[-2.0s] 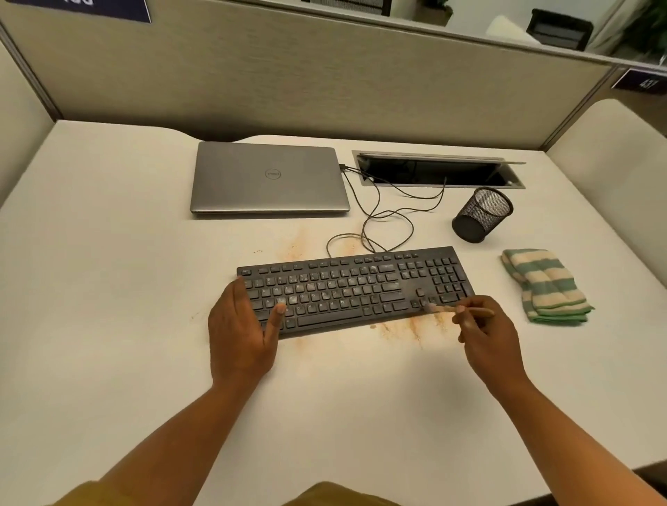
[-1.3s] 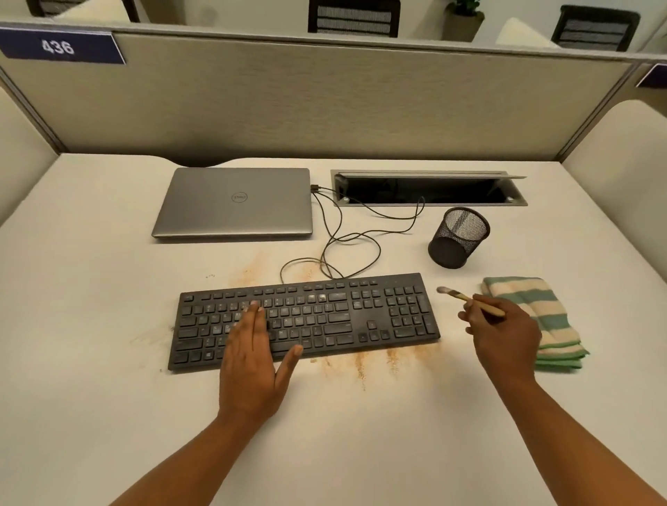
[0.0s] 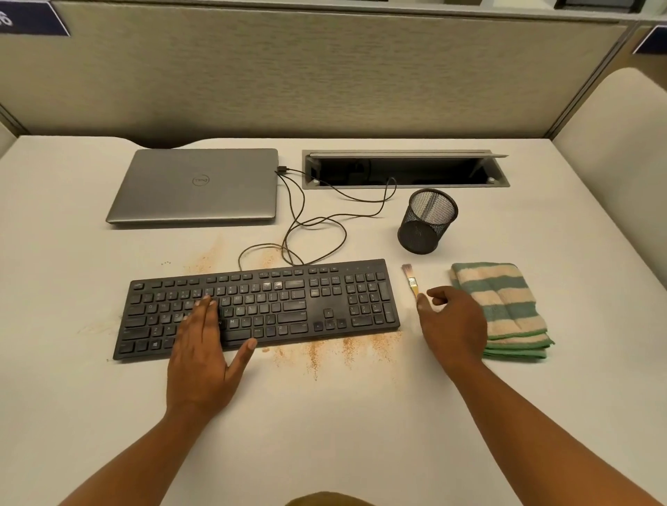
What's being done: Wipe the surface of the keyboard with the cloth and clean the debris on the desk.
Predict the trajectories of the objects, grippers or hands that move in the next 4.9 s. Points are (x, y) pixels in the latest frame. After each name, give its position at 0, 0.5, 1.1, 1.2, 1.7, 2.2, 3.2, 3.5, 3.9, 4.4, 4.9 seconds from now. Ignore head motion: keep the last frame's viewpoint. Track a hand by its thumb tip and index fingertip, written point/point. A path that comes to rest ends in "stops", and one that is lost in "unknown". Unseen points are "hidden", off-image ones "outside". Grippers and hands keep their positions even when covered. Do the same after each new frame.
green and cream striped cloth: (502, 309) (500, 306) (466, 279) (417, 279) (148, 319) (176, 307) (157, 327) (210, 300) (349, 298) (328, 283) (187, 318)
left hand: (251, 335)/(213, 303) (251, 334)/(217, 305) (206, 330)/(171, 294) (186, 347)/(152, 292) (139, 356)/(133, 259) (127, 357)/(112, 250) (111, 346)/(117, 255) (124, 362)/(113, 252) stops
right hand: (423, 292)/(432, 290) (455, 296)/(474, 270) (462, 286)/(469, 254) (412, 287)/(419, 250) (129, 353)/(113, 312) (145, 330)/(154, 291) (118, 362)/(112, 318) (182, 312)/(184, 273) (326, 286)/(339, 258) (301, 292)/(301, 251) (161, 341)/(153, 305)

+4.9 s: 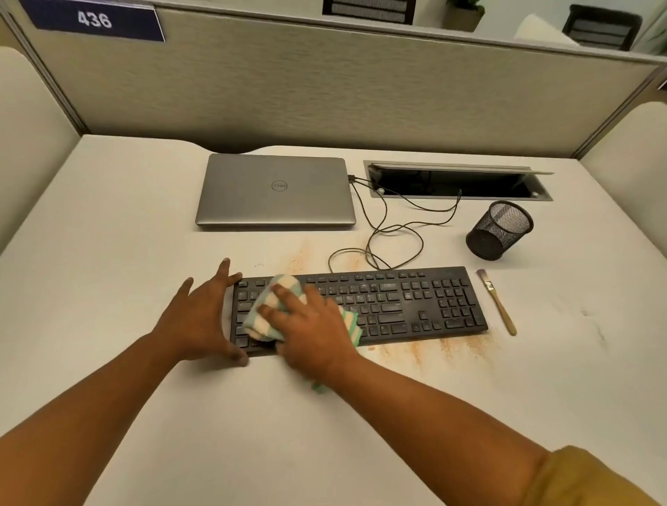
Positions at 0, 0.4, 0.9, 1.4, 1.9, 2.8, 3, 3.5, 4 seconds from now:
black keyboard: (356, 309) (358, 311) (361, 310) (369, 309) (378, 267) (388, 238) (386, 240) (386, 230) (373, 216)
green and cream striped cloth: (297, 318) (444, 317) (479, 298) (435, 290) (214, 425) (477, 362) (480, 362) (248, 306) (318, 275)
left hand: (258, 360)/(228, 255) (256, 362)/(231, 257) (260, 361)/(240, 258) (265, 354)/(268, 263) (272, 276)/(298, 192) (293, 243)/(316, 160) (292, 244)/(313, 162) (295, 228)/(320, 152) (292, 218)/(315, 144)
right hand: (278, 340)/(265, 305) (426, 305)/(428, 277) (453, 304)/(463, 279) (430, 308)/(430, 272) (200, 475)/(175, 450) (456, 357)/(456, 332) (461, 357)/(461, 332) (226, 342)/(211, 309) (302, 256)/(311, 249)

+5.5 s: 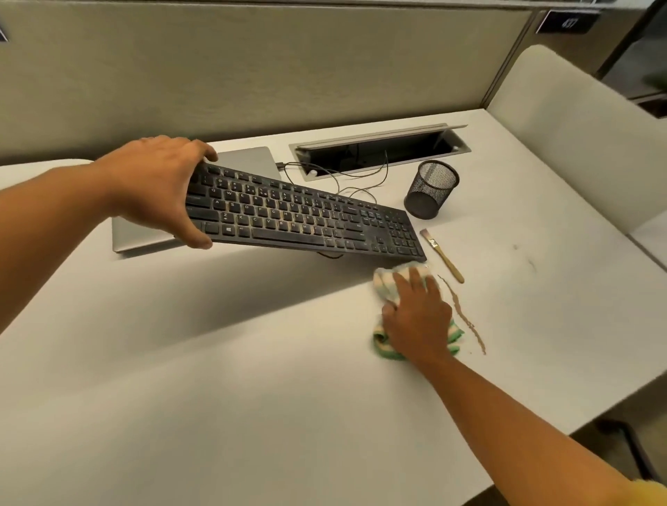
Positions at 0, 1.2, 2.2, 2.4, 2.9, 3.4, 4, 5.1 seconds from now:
black keyboard: (311, 218) (294, 283) (319, 273) (319, 273) (319, 273) (297, 275) (274, 290) (274, 290)
green and cream striped cloth: (411, 311) (497, 334) (447, 309) (438, 290) (482, 296) (472, 284) (464, 325) (446, 297)
left hand: (216, 251)/(216, 162) (185, 357)/(179, 276) (352, 322)/(319, 294) (353, 321)/(319, 292) (350, 296)/(312, 252) (345, 292)/(308, 228) (373, 325)/(333, 292) (373, 326)/(335, 294)
right hand: (390, 307)/(396, 281) (479, 331)/(469, 305) (429, 309)/(429, 277) (420, 287)/(419, 258) (468, 283)/(467, 260) (457, 274)/(456, 253) (446, 328)/(439, 299) (429, 297)/(428, 271)

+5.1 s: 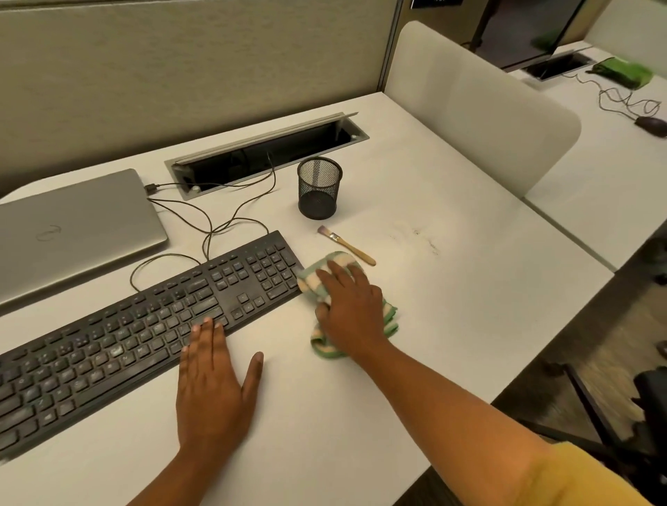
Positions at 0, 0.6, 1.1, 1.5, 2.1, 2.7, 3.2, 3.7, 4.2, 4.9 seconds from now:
green and cream striped cloth: (342, 303) (547, 339) (385, 230) (520, 302) (322, 271) (405, 322) (570, 392) (420, 264) (403, 222) (404, 220)
right hand: (323, 306)/(323, 277) (536, 331)/(544, 307) (373, 225)/(364, 203) (499, 301)/(511, 273) (310, 263)/(305, 239) (392, 313)/(392, 282) (571, 381)/(576, 353) (415, 267)/(404, 237) (381, 233)/(380, 212) (373, 231)/(369, 216)

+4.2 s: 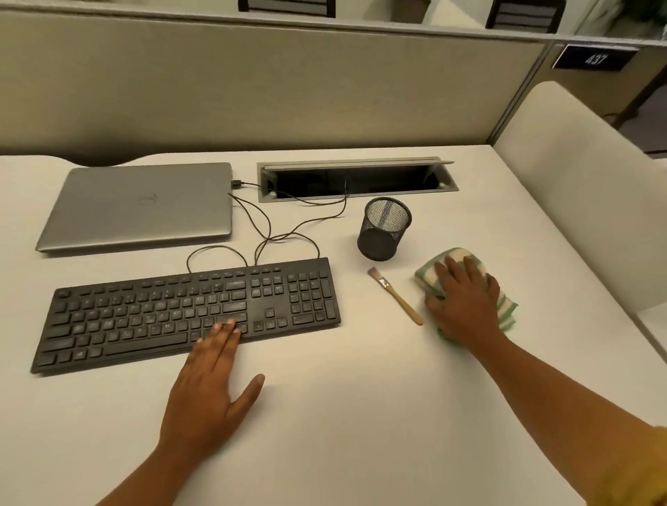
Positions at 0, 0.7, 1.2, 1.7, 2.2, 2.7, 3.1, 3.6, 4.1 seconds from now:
small wooden-handled brush: (396, 295) (396, 295) (396, 295) (396, 295) (396, 295) (386, 286) (380, 280) (392, 182) (385, 215)
left hand: (259, 373)/(237, 330) (259, 372)/(238, 331) (257, 366)/(239, 329) (201, 363)/(178, 327) (204, 367)/(174, 327) (208, 368)/(177, 328) stops
right hand: (433, 296)/(440, 273) (424, 291)/(427, 273) (335, 343)/(342, 304) (299, 365)/(313, 318) (311, 344)/(325, 305) (382, 288)/(394, 278) (380, 282)/(383, 264) (397, 174)/(394, 170) (392, 194)/(399, 211)

